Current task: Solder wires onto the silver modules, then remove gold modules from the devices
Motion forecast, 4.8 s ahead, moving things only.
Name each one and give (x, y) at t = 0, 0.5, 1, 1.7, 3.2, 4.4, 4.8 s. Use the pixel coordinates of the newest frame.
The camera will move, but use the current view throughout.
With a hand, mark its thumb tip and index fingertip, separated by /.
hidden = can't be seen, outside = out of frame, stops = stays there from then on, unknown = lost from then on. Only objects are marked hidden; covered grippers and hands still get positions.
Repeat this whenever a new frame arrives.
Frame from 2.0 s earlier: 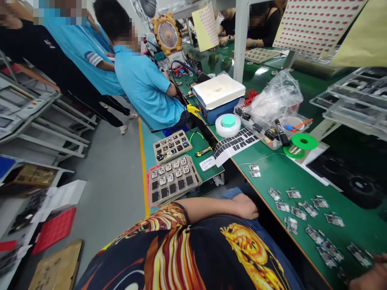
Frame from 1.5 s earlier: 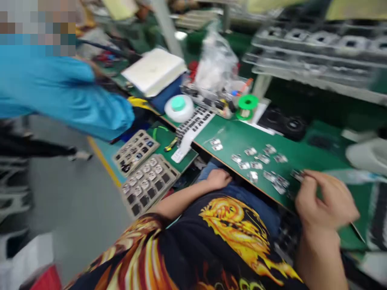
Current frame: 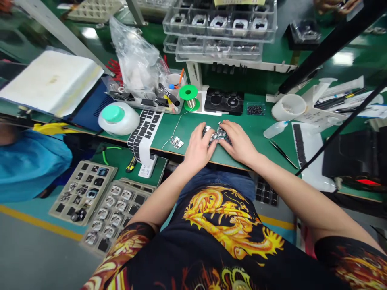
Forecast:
pile of silver modules: (216, 135) (212, 134) (200, 133) (195, 129) (205, 125) (199, 129) (199, 129)
left hand: (215, 141)/(214, 132) (207, 142)/(202, 136) (199, 148)/(198, 145) (182, 149)/(180, 137) (178, 150)/(174, 147) (177, 149)/(175, 146) (178, 155)/(177, 152)
right hand: (218, 141)/(217, 127) (224, 141)/(233, 117) (202, 150)/(200, 122) (196, 134)/(198, 121) (177, 139)/(175, 138) (192, 126)/(190, 125) (238, 138)/(237, 139)

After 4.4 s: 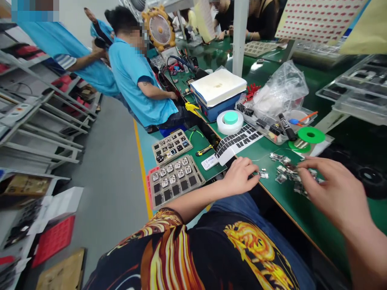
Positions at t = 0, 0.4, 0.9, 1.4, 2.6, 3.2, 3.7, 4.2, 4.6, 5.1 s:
small silver module: hidden (331, 226) (327, 229) (356, 238) hidden hidden hidden hidden (352, 237) (353, 242)
small silver module: (263, 174) (263, 178) (284, 199) (312, 218) (320, 222) stops
left hand: (258, 174)/(257, 170) (256, 180)/(257, 177) (274, 200)/(276, 197) (302, 222)/(300, 218) (311, 225)/(321, 225) (312, 221)/(318, 224) (317, 214)/(312, 216) (316, 212)/(314, 216) (326, 213)/(326, 213) (356, 238)/(362, 248)
right hand: (298, 169)/(296, 168) (359, 226)/(352, 224) (328, 236)/(326, 229) (368, 246)/(355, 245) (318, 225)/(313, 219) (319, 226)/(313, 219) (319, 228)/(312, 218) (319, 228)/(313, 219) (344, 248)/(360, 237) (348, 250)/(350, 239)

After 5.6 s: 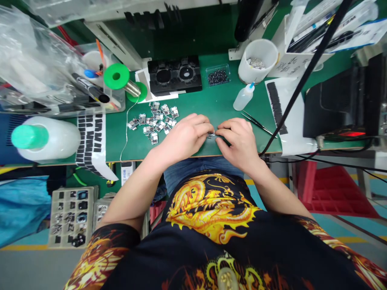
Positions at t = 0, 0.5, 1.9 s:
left hand: (209, 132)/(214, 134) (207, 133)/(209, 136) (180, 125)/(187, 122)

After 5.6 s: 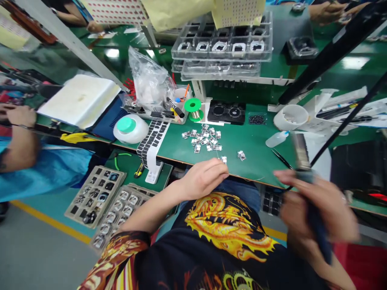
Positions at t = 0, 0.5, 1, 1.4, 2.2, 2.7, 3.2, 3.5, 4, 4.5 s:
blue-handled soldering iron: hidden hidden (248, 185) (256, 188) (268, 177) (274, 184) (270, 181) stops
thin solder wire: (216, 153) (211, 152) (210, 159) (214, 155) (201, 152) (209, 151) (210, 152) stops
left hand: (224, 175)/(226, 175) (220, 168)/(223, 165) (233, 180)/(232, 169) (236, 183)/(240, 179) (227, 169)/(230, 170) (233, 168)/(234, 169) stops

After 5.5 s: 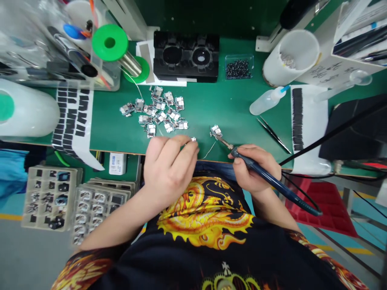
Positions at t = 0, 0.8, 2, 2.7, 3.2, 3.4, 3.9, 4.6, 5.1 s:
thin solder wire: (160, 132) (153, 139) stops
left hand: (192, 150)/(200, 145) (168, 159)/(152, 177) (216, 139)/(215, 136) stops

